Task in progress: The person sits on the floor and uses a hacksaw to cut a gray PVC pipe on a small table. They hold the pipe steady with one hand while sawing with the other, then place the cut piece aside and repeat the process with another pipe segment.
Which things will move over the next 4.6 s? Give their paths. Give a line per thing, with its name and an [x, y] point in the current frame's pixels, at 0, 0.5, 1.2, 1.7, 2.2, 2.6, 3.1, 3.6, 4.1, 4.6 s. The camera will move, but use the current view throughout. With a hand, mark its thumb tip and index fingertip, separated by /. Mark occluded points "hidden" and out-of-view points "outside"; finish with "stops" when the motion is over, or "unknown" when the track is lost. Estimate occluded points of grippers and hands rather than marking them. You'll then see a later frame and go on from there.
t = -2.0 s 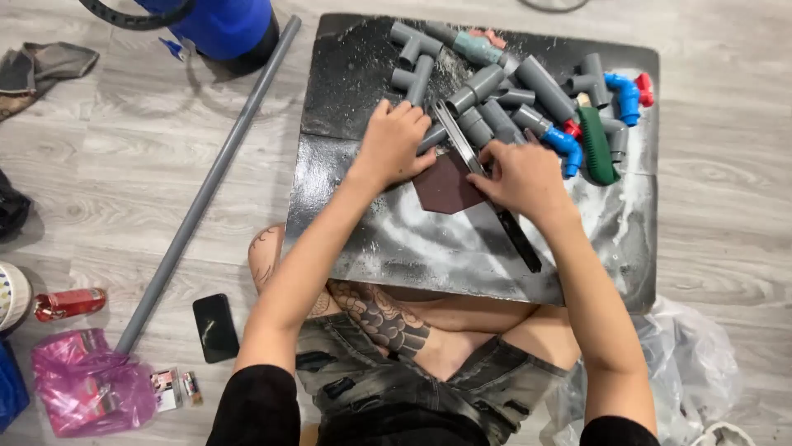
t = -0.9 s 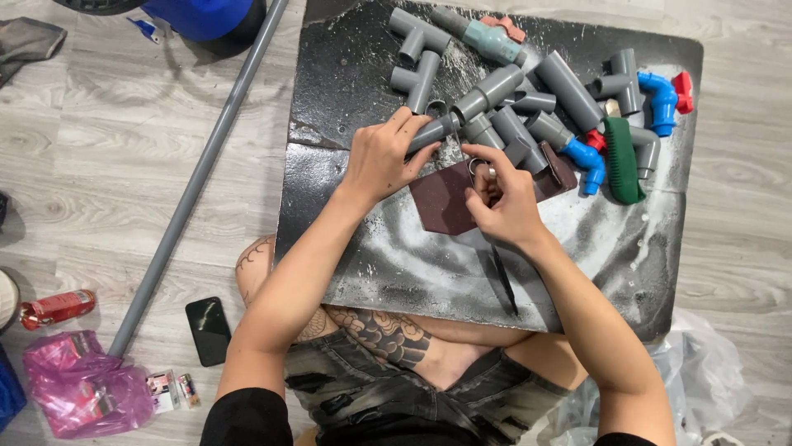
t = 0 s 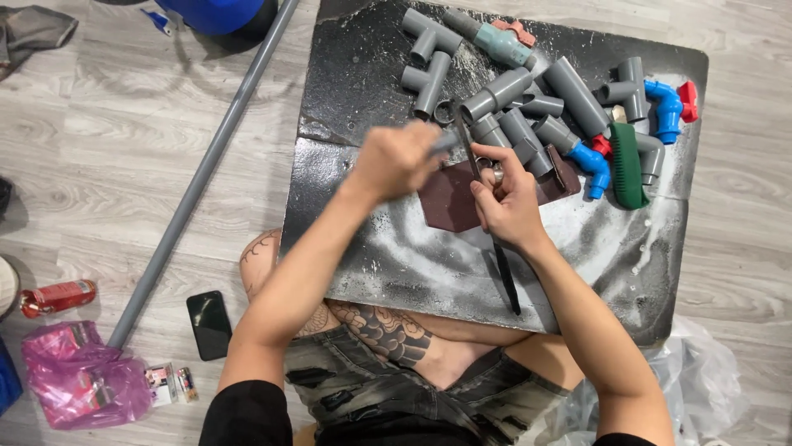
short gray PVC pipe: [428, 150] [436, 149] [434, 151] [437, 154] [438, 151] [439, 159] [434, 154] [448, 174] [452, 179] [452, 173]
left hand: [446, 144]/[439, 136] [451, 151]/[442, 133] [447, 151]/[436, 134] [452, 153]/[443, 140] [450, 152]/[440, 134] [450, 161]/[444, 144] [445, 154]/[437, 138] [457, 176]/[451, 156] stops

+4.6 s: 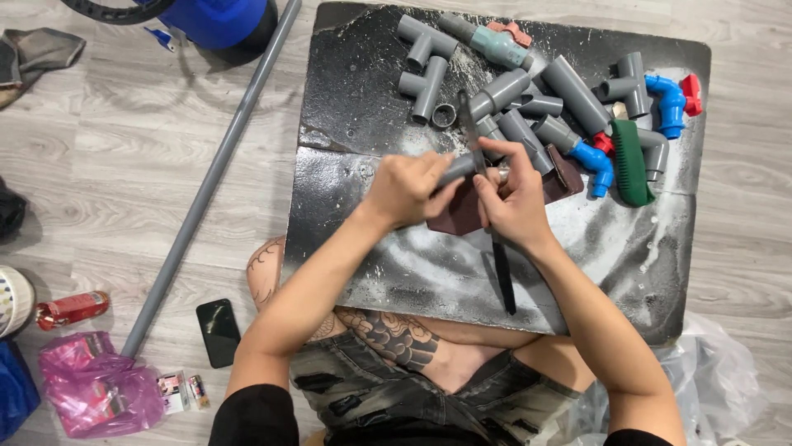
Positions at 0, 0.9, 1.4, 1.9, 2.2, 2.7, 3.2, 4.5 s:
hacksaw with black handle: [488, 202] [492, 206] [489, 203] [486, 206] [480, 213] [480, 216] [481, 218] [496, 224]
short gray PVC pipe: [449, 173] [449, 190] [444, 174] [441, 165] [425, 151] [422, 154] [422, 156] [446, 184]
left hand: [458, 176]/[450, 158] [462, 191]/[457, 169] [459, 176]/[452, 155] [454, 165]/[446, 148] [440, 152]/[429, 133] [438, 155]/[426, 134] [438, 156]/[427, 137] [461, 188]/[454, 164]
right hand: [481, 179]/[480, 142] [484, 182]/[482, 147] [480, 178]/[480, 144] [478, 182]/[477, 145] [474, 189]/[470, 153] [473, 192]/[468, 157] [473, 193]/[469, 157] [498, 284]/[521, 273]

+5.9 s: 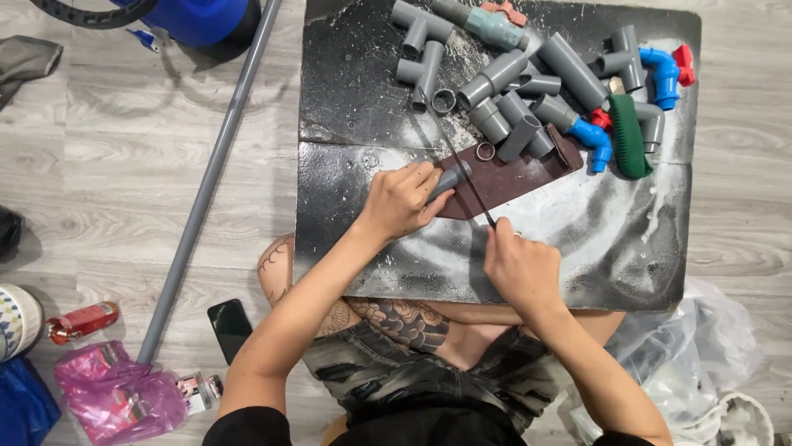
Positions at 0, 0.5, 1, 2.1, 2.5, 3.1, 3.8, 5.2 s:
hacksaw with black handle: [469, 183] [477, 202] [460, 180] [478, 197] [482, 199] [557, 172] [582, 168] [482, 219]
gray PVC tee fitting: [423, 74] [423, 74] [423, 74] [423, 74] [423, 74] [423, 74] [423, 121] [434, 78]
left hand: [448, 189]/[437, 170] [444, 190]/[433, 172] [441, 188]/[430, 174] [439, 187]/[425, 170] [441, 188]/[427, 171] [443, 190]/[421, 162] [413, 144]/[398, 119] [449, 194]/[429, 191]
right hand: [493, 233]/[504, 243] [505, 251]/[515, 260] [492, 221]/[503, 232] [513, 239]/[526, 246] [522, 240]/[532, 243] [552, 232]/[540, 252] [571, 238]/[546, 258] [515, 260]/[522, 270]

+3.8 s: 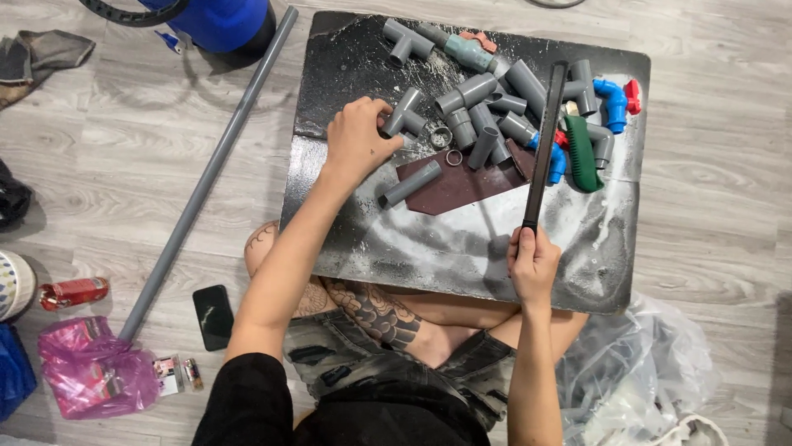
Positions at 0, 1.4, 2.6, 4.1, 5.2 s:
hacksaw with black handle: [541, 167] [457, 213] [449, 203] [430, 177] [458, 208]
short gray PVC pipe: [410, 183] [420, 189] [419, 192] [417, 199] [426, 205]
gray PVC tee fitting: [403, 113] [422, 77] stops
left hand: [399, 139]/[388, 117] [427, 186]/[410, 183] [423, 182]/[408, 185] [422, 187]/[405, 188] [426, 192]/[411, 191]
right hand: [530, 228]/[509, 247] [484, 251]/[489, 260] [474, 239]/[479, 242] [457, 206]/[467, 209] [493, 241]/[499, 245]

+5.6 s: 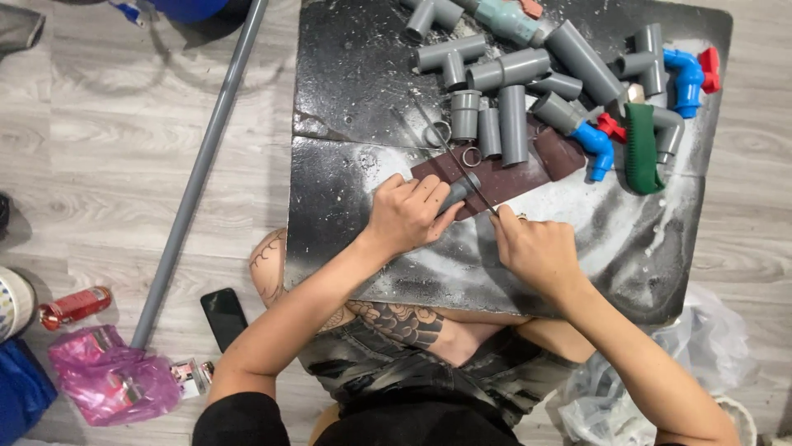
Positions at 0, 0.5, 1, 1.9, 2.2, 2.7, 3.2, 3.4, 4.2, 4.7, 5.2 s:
hacksaw with black handle: [467, 176] [535, 187] [606, 206] [677, 210] [693, 200] [701, 193] [719, 192] [743, 199] [733, 229] [682, 248] [666, 259]
short gray PVC pipe: [448, 197] [549, 188] [549, 188] [549, 188] [549, 188] [549, 188] [549, 188] [549, 188] [549, 188] [549, 188] [512, 231]
left hand: [458, 199]/[438, 195] [432, 164]/[434, 170] [454, 141]/[442, 99] [393, 187]/[405, 164] [408, 183]/[398, 163] [414, 197]/[401, 156] [427, 191]/[417, 160] [428, 186]/[420, 159] [450, 191]/[438, 150] [449, 212]/[437, 167] [509, 236]/[522, 218]
right hand: [499, 222]/[510, 227] [546, 237]/[551, 250] [592, 255]/[575, 267] [643, 246]/[607, 254] [655, 232]/[615, 232] [655, 224]/[626, 215] [670, 218]/[633, 210] [683, 225]/[645, 218] [669, 240]/[640, 235] [631, 265]/[604, 265] [610, 285]/[580, 284]

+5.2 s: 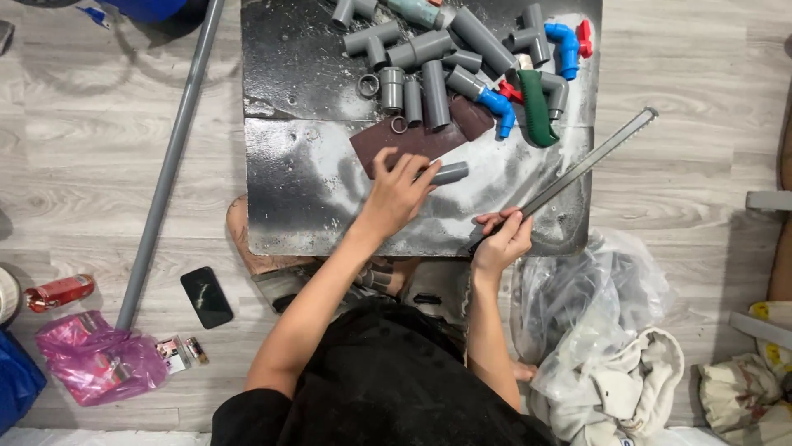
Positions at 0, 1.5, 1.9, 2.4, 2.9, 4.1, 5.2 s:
hacksaw with black handle: [563, 181] [378, 194] [376, 187] [358, 167] [360, 164] [363, 169] [361, 160]
short gray PVC pipe: [437, 176] [341, 169] stops
left hand: [435, 181]/[442, 161] [348, 172]/[343, 157] stops
right hand: [522, 212]/[498, 216] [405, 237]/[386, 196] [405, 230]/[380, 191] [391, 205]/[361, 167] [395, 210]/[361, 166] [393, 210]/[361, 169] [388, 197]/[363, 158]

